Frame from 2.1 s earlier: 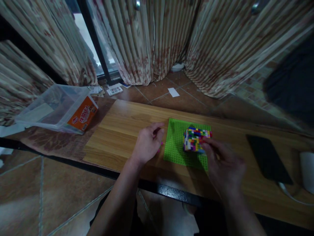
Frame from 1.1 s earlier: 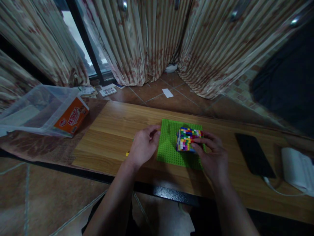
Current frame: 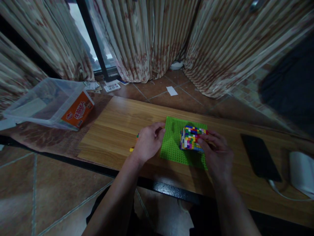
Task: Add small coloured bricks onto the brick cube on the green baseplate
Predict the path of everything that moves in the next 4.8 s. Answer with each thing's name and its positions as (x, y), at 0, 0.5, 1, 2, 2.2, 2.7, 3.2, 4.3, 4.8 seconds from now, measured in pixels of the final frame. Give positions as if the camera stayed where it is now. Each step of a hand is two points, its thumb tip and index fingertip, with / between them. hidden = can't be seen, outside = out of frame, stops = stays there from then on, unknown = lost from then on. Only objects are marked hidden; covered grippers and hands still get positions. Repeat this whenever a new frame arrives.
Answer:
small red brick: hidden hidden hidden hidden hidden (156, 148) (155, 149) (199, 140) (198, 139)
left hand: (164, 130)/(168, 128) (162, 131)/(169, 128) (159, 129)/(162, 123) (152, 126)/(156, 121) (152, 126)/(156, 122) (155, 127)/(158, 122) (155, 127)/(158, 122) (159, 128)/(161, 123) (159, 128)/(162, 123)
right hand: (199, 139)/(200, 138) (197, 139)/(199, 138) (211, 139)/(210, 138) (157, 150)/(154, 150) (158, 151)/(155, 152) (157, 150)/(154, 154) (157, 150)/(154, 152) (203, 144)/(199, 142) (199, 142)/(198, 141)

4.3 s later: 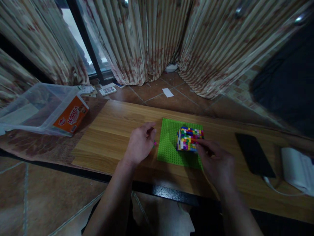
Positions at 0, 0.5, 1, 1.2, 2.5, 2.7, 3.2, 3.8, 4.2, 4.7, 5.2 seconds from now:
left hand: (155, 130)/(157, 126) (155, 130)/(158, 125) (155, 131)/(158, 126) (155, 131)/(158, 126) (154, 131)/(157, 126) (154, 131)/(157, 126) (154, 131)/(158, 126) (154, 131)/(157, 126) (151, 130)/(154, 124) (148, 129)/(151, 124) (145, 128)/(149, 123)
right hand: (199, 145)/(195, 142) (195, 143)/(194, 142) (196, 144)/(193, 142) (197, 143)/(197, 142) (195, 143)/(195, 141) (196, 143)/(196, 141) (198, 138)/(202, 136) (196, 139)/(200, 136) (185, 146)/(182, 143) (157, 145)/(154, 142) (155, 145)/(152, 146)

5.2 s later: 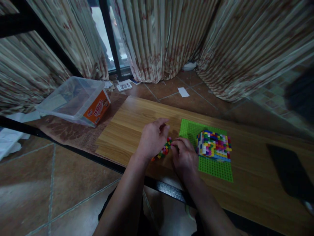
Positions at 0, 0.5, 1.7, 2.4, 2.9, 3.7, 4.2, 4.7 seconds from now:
small pink brick: (171, 144) (211, 145) (220, 147) (220, 148) (220, 147) hidden hidden hidden
small orange brick: hidden hidden hidden hidden hidden hidden (154, 157) (191, 148)
left hand: (167, 126)/(170, 122) (169, 127)/(171, 122) (173, 128)/(176, 124) (173, 129)/(176, 124) (171, 128)/(174, 123) (164, 125)/(166, 120) stops
right hand: (173, 145)/(170, 146) (216, 147)/(214, 145) (224, 148)/(224, 148) (221, 149)/(230, 147) (256, 145)/(259, 150) (164, 162)/(159, 158) (152, 160)/(155, 160) (192, 152)/(191, 147)

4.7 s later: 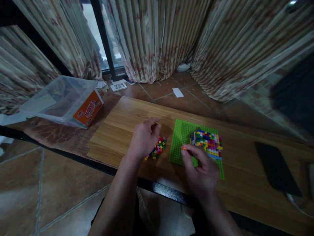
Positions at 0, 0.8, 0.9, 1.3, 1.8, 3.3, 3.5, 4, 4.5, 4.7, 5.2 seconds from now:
small orange brick: (184, 148) (216, 147) (216, 147) (214, 146) hidden hidden hidden hidden hidden hidden hidden
small yellow brick: hidden hidden hidden hidden hidden hidden hidden (156, 162) (161, 158) (184, 152) (222, 148)
right hand: (185, 152)/(183, 147) (219, 151)/(215, 148) (218, 151)/(216, 149) (217, 149)/(215, 148) (225, 147)/(224, 147) (162, 162)/(157, 161) (156, 162)/(153, 159) (158, 163)/(155, 162) (164, 160)/(160, 161) (186, 156)/(181, 151) (227, 150)/(223, 149)

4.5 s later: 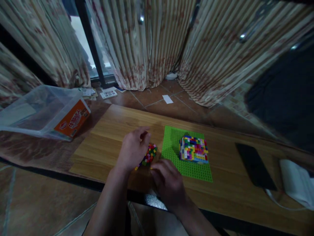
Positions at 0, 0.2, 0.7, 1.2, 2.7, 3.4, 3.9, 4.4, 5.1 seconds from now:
small yellow brick: (152, 168) (173, 160) (209, 152) (206, 152) hidden hidden hidden hidden hidden
small green brick: hidden hidden hidden hidden hidden hidden hidden (153, 156) (208, 152)
right hand: (154, 169)/(150, 171) (176, 163)/(171, 159) (212, 154)/(209, 153) (205, 153)/(206, 151) (162, 167)/(157, 167) (146, 166)/(144, 162) (150, 164)/(146, 162) (158, 159)/(152, 158) (212, 154)/(210, 154)

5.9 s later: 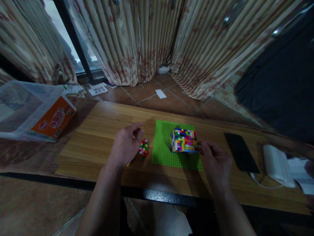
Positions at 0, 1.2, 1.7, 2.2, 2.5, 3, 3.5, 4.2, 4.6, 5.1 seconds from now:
small red-orange brick: hidden hidden hidden hidden (147, 154) (146, 155) (169, 149) (195, 144) stops
left hand: (143, 130)/(144, 126) (141, 131)/(142, 125) (137, 130)/(139, 125) (134, 130)/(138, 125) (134, 130)/(138, 125) (135, 131)/(138, 125) (136, 130)/(139, 126) (142, 130)/(143, 126) stops
right hand: (202, 143)/(199, 144) (215, 138)/(205, 142) (161, 155)/(158, 154) (142, 160)/(143, 156) (149, 157)/(146, 155) (147, 156)/(145, 157) (172, 151)/(169, 149) (197, 147)/(195, 145) (194, 146)/(195, 143) (193, 146)/(197, 141)

